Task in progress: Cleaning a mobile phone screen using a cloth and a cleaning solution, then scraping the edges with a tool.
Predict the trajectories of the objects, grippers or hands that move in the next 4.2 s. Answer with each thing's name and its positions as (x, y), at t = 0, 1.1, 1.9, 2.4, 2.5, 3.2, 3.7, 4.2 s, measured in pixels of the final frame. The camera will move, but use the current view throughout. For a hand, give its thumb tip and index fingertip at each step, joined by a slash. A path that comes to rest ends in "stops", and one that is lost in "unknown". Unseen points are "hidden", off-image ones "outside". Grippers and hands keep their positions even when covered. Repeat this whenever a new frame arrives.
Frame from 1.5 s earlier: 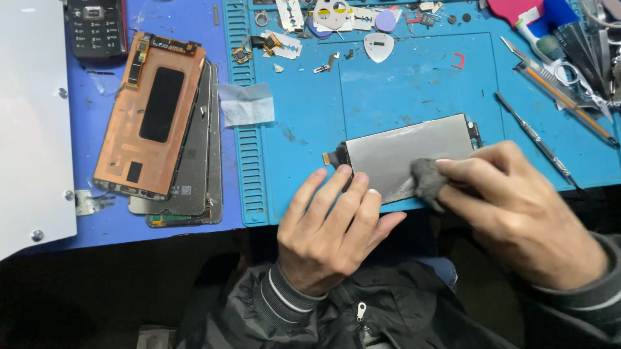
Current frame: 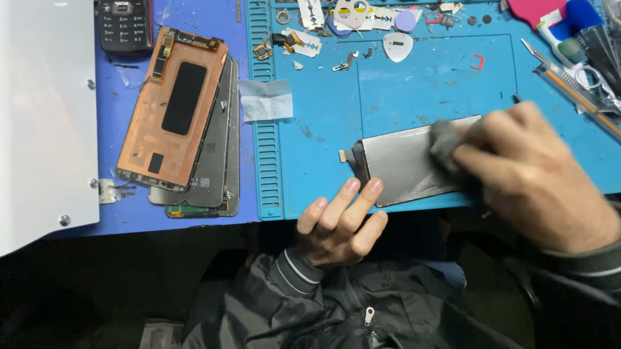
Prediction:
grey cleaning cloth: (445, 145) (406, 150) (493, 233) (383, 150) (387, 193) (368, 155) (389, 170) (492, 155)
silver phone screen panel: (417, 163) (392, 172) (433, 163) (395, 188) (429, 149) (480, 142) (429, 141) (426, 161)
left hand: (376, 215)/(379, 216) (375, 222)/(379, 217) (378, 225)/(378, 224) (379, 226)/(383, 222) (381, 225)/(385, 221) (380, 220)/(391, 208) stops
right hand: (474, 152)/(455, 157) (416, 171)/(419, 173) (511, 233)/(479, 231) (406, 174)/(405, 167) (412, 196)/(408, 195) (391, 160)/(392, 162) (418, 184)/(415, 177) (523, 163)/(508, 157)

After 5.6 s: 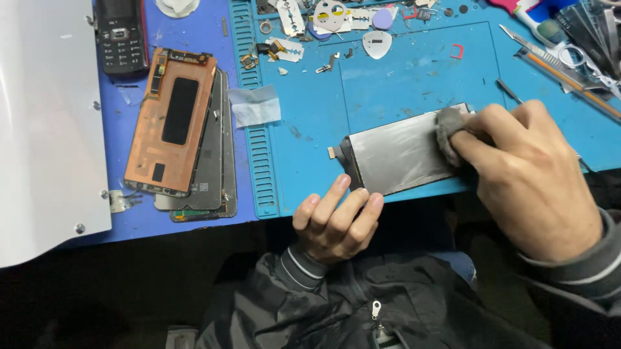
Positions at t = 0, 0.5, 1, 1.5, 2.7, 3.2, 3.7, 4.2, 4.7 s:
grey cleaning cloth: (449, 134) (423, 181) (423, 185) (423, 188) (417, 193) (414, 197) (418, 193) (519, 169) (479, 138)
silver phone screen panel: (406, 152) (414, 146) (413, 147) (415, 146) (417, 148) (418, 149) (415, 149) (419, 149) (447, 88)
left hand: (371, 207)/(379, 198) (371, 211)/(371, 210) (371, 214)/(371, 212) (369, 210)/(373, 211) (371, 213)/(373, 209) (374, 201)/(383, 194) (366, 205)/(382, 194) (363, 209)/(383, 195) (422, 216)/(418, 202)
right hand: (469, 147)/(442, 141) (444, 190)/(434, 185) (456, 192)/(439, 190) (449, 197)/(440, 192) (455, 214)/(439, 194) (450, 213)/(438, 195) (452, 211)/(441, 196) (544, 198)/(519, 169) (485, 154)/(507, 122)

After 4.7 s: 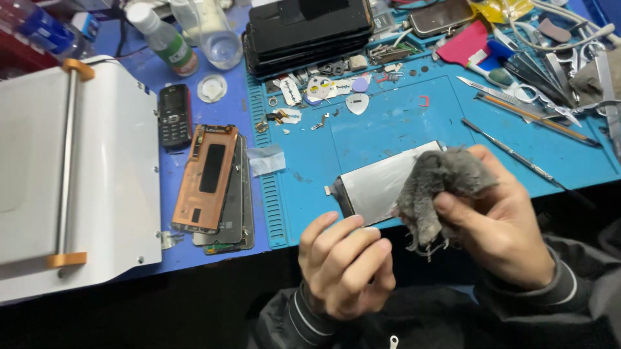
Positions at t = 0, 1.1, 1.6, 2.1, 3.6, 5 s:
grey cleaning cloth: (434, 189) (349, 216) (359, 213) (356, 197) (356, 222) (291, 234)
left hand: (387, 254)/(380, 242) (325, 204)/(335, 195) (352, 215)/(353, 197) (358, 232)/(327, 209) (346, 247)/(334, 231) (271, 229)/(299, 215)
right hand: (440, 201)/(453, 174) (365, 198)/(355, 195) (391, 185)/(366, 178) (389, 189)/(390, 180) (374, 205)/(369, 199) unknown

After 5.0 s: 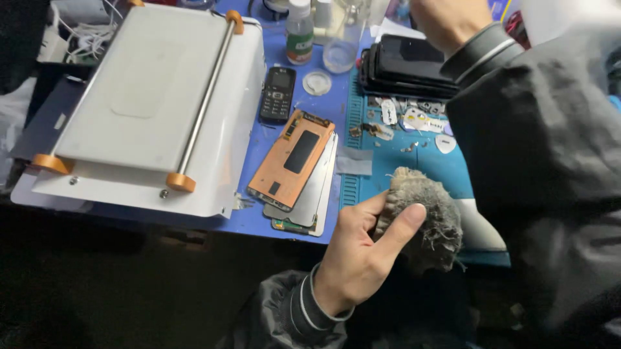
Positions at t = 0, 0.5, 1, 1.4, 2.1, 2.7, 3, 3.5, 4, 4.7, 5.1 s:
grey cleaning cloth: (427, 219) (359, 180) (328, 152) (339, 155) (377, 212) (384, 213) (435, 244) (488, 266) (504, 267) (496, 289) (588, 256)
clear spray bottle: (343, 41) (343, 41) (460, 198) (426, 226) (336, 32) stops
left hand: (419, 208)/(430, 207) (337, 164)/(318, 211) (305, 158)/(300, 201) (316, 165)/(309, 206) (361, 180)/(374, 196) (375, 194)/(391, 194) (422, 217)/(424, 209) (467, 242)/(453, 213) (493, 258)/(493, 256) (503, 300)/(487, 294) (497, 274)/(495, 256)

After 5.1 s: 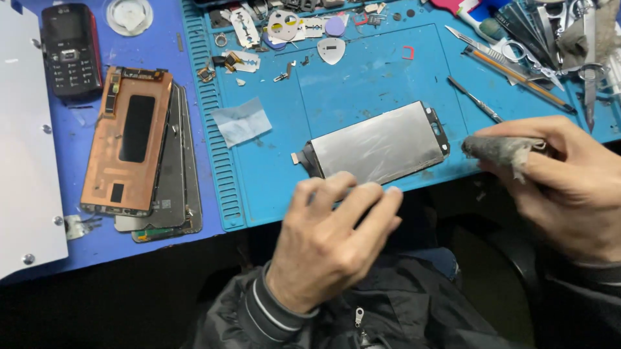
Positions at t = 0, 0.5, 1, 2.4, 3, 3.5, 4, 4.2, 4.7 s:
grey cleaning cloth: (500, 153) (449, 173) (399, 198) (409, 196) (409, 167) (406, 146) (411, 152) (401, 180) (431, 184)
silver phone screen panel: (375, 147) (380, 155) (382, 154) (382, 153) (374, 167) (368, 157) (370, 160) (374, 157) (385, 161)
left hand: (400, 214)/(395, 195) (339, 192)/(345, 197) (343, 197)/(346, 197) (341, 192)/(352, 198) (341, 233)/(354, 206) (334, 224)/(351, 199) (333, 227)/(352, 200) (336, 228)/(352, 201) (343, 205)/(354, 205)
right hand: (489, 158)/(479, 152) (469, 188)/(450, 177) (439, 210)/(434, 199) (429, 206)/(422, 195) (420, 204)/(397, 176) (409, 187)/(394, 170) (415, 192)/(394, 172) (417, 208)/(402, 195) (443, 206)/(433, 189)

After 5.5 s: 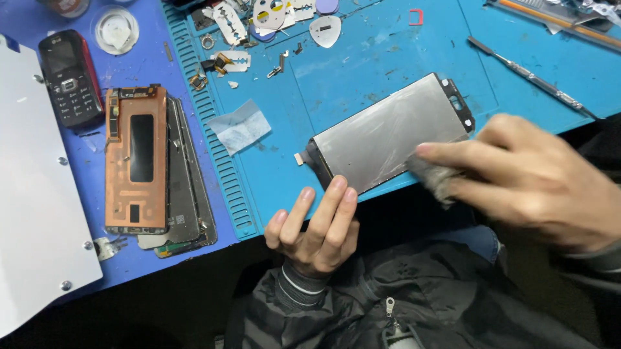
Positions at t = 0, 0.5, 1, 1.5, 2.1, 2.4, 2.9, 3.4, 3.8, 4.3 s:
grey cleaning cloth: (433, 175) (436, 177) (453, 171) (421, 189) (447, 177) (456, 172) (447, 181) (431, 185) (450, 171) (460, 157)
right hand: (463, 190)/(451, 177) (462, 189)/(451, 177) (474, 193)/(463, 178) (450, 197)/(439, 187) (475, 196)/(458, 174) (476, 189)/(463, 170) (465, 192)/(460, 178) (462, 198)/(449, 181) (470, 183)/(481, 176) (468, 179)/(459, 163)

